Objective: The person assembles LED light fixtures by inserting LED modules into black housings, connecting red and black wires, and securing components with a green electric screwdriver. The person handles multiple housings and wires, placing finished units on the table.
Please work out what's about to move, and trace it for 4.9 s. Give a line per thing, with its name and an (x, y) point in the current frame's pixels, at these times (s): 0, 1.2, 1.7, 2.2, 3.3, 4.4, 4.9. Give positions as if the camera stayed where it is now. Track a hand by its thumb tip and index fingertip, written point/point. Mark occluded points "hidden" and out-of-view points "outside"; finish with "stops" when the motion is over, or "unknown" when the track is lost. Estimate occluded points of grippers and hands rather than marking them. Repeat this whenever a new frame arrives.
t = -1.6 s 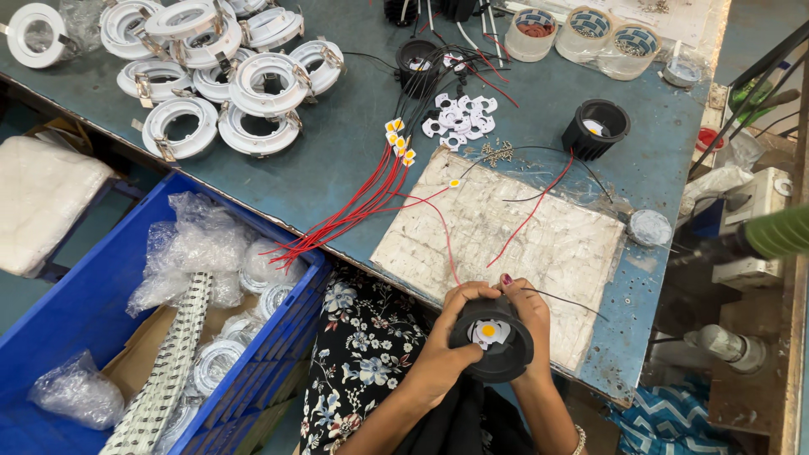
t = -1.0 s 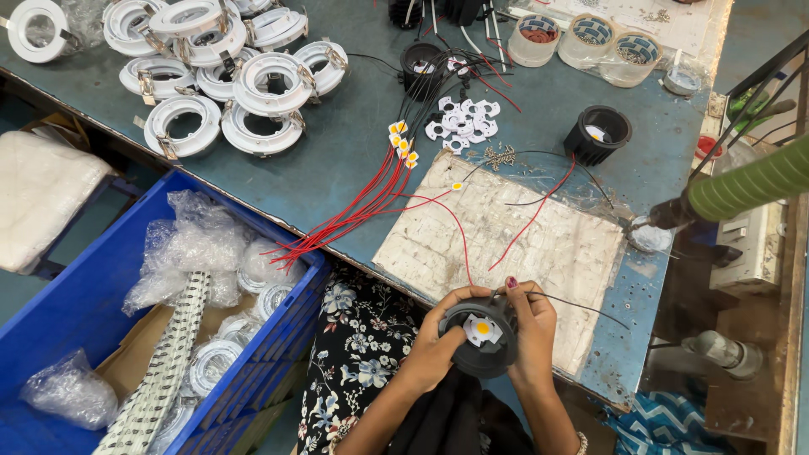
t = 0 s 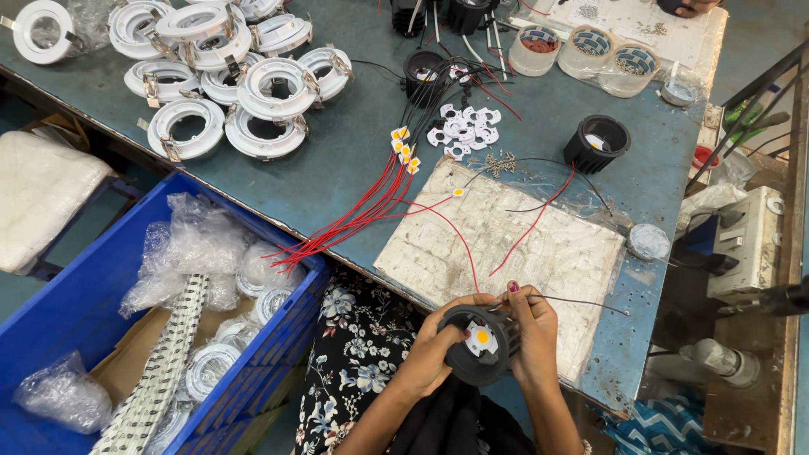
black housing with fitted LED: (477, 345) (544, 133) (550, 84) (558, 80) stops
black round housing: hidden hidden hidden hidden (550, 308) (510, 287) (510, 287)
LED chip with red and black wires: (458, 192) (458, 192) (458, 192) (458, 192) (458, 182) (585, 378) (576, 365)
left hand: (466, 336)/(490, 303) (438, 225)/(436, 193) (451, 231)/(456, 222) (418, 236)/(422, 231) (458, 188)/(452, 176) (575, 379)/(569, 381) (568, 366)/(556, 368)
right hand: (517, 288)/(509, 302) (572, 130)/(575, 119) (566, 72)/(588, 77) (649, 393)/(604, 371) (564, 349)/(578, 325) (669, 263)/(677, 256) (671, 255)/(674, 250)

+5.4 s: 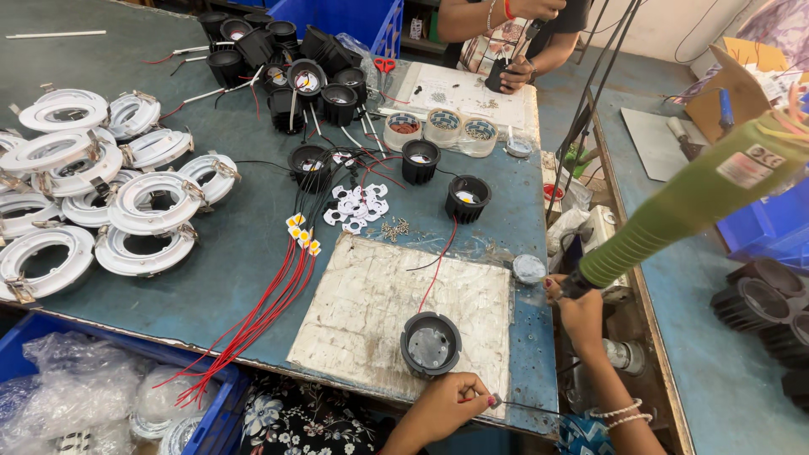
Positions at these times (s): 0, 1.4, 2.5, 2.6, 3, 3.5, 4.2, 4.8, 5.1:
LED chip with red and black wires: (496, 399) (484, 380) stops
small paste applicator stick: (546, 283) (508, 399) (497, 395) (501, 394) (510, 389) (498, 393) (500, 396) (497, 396) (547, 367)
left hand: (491, 402)/(482, 408) (474, 385)/(473, 390) stops
right hand: (551, 284)/(550, 280) (512, 407)/(513, 396) (519, 420)/(513, 405) (521, 415)/(519, 401) (523, 402)/(522, 389) (515, 412)/(513, 399) (514, 419)/(514, 404) (514, 423)/(514, 408) (552, 355)/(549, 348)

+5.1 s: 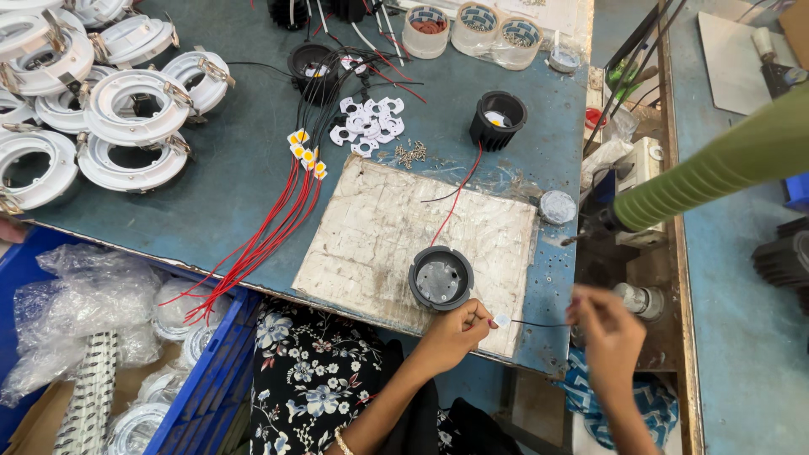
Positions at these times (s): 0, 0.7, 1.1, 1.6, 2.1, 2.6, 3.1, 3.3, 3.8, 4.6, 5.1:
black round housing: (441, 278) (441, 278) (441, 278) (441, 278) (433, 279) (427, 287) (426, 286) (428, 287) (429, 288) (431, 290) (433, 308)
LED chip with red and black wires: (502, 320) (503, 328) (492, 331) (438, 277) (428, 281) (422, 288) (421, 287) (423, 287) (423, 290) (429, 289) (429, 310)
white plastic LED holder: hidden hidden hidden hidden hidden hidden (374, 105) (379, 120) (420, 132) (418, 288) (430, 310)
small paste applicator stick: (569, 311) (565, 237) hidden hidden hidden hidden hidden hidden hidden hidden hidden
left hand: (487, 325)/(488, 328) (490, 335)/(489, 338) (471, 336)/(472, 328) (405, 271)/(399, 266) (408, 325)/(393, 296) (424, 325)/(418, 257) (425, 324)/(415, 256) (425, 323)/(414, 255) (427, 326)/(417, 259) (433, 329)/(414, 265) (435, 346)/(413, 279)
right hand: (578, 300)/(574, 292) (565, 252)/(565, 246) (513, 346)/(495, 319) (484, 304)/(445, 276) (472, 306)/(431, 277) (398, 144)/(385, 129) (391, 104)/(387, 97) (429, 122)/(425, 116) (413, 131)/(427, 119) (422, 312)/(401, 227) (473, 310)/(461, 256)

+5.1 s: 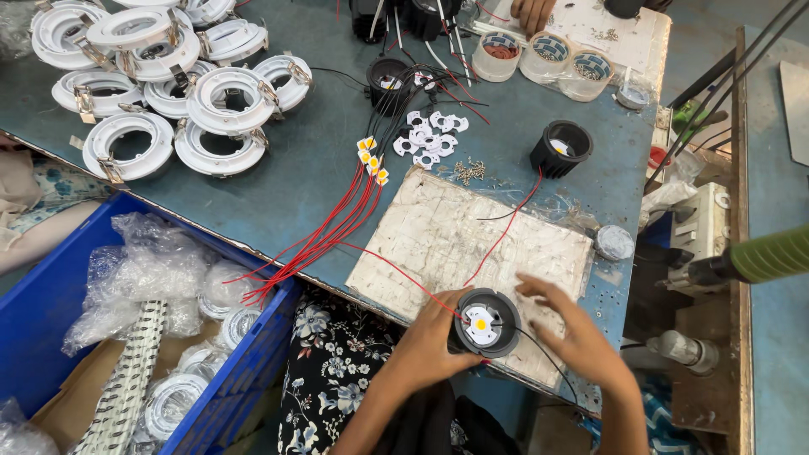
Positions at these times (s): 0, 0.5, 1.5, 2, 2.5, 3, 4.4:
left hand: (482, 361)/(467, 292) (491, 325)/(505, 304) (487, 320)/(496, 309) (479, 326)/(492, 307) (483, 330)/(492, 305) (482, 316)/(488, 308) (471, 315)/(481, 303)
right hand: (523, 331)/(516, 276) (480, 357)/(496, 294) (482, 357)/(499, 293) (483, 356)/(500, 293) (484, 357)/(501, 291) (531, 273)/(514, 249) (555, 273)/(549, 263)

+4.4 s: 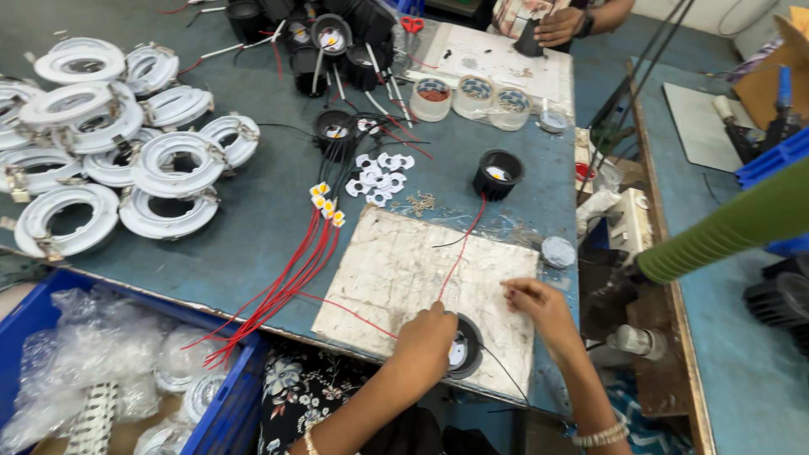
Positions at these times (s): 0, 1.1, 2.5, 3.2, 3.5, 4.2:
green electric screwdriver: (731, 227) (731, 227) (604, 286) (574, 321) (548, 307) (590, 290)
right hand: (512, 292)/(505, 284) (578, 294)/(578, 283) (679, 318)/(567, 293) (627, 356)/(539, 309) (593, 337)/(517, 299) (651, 330)/(553, 286)

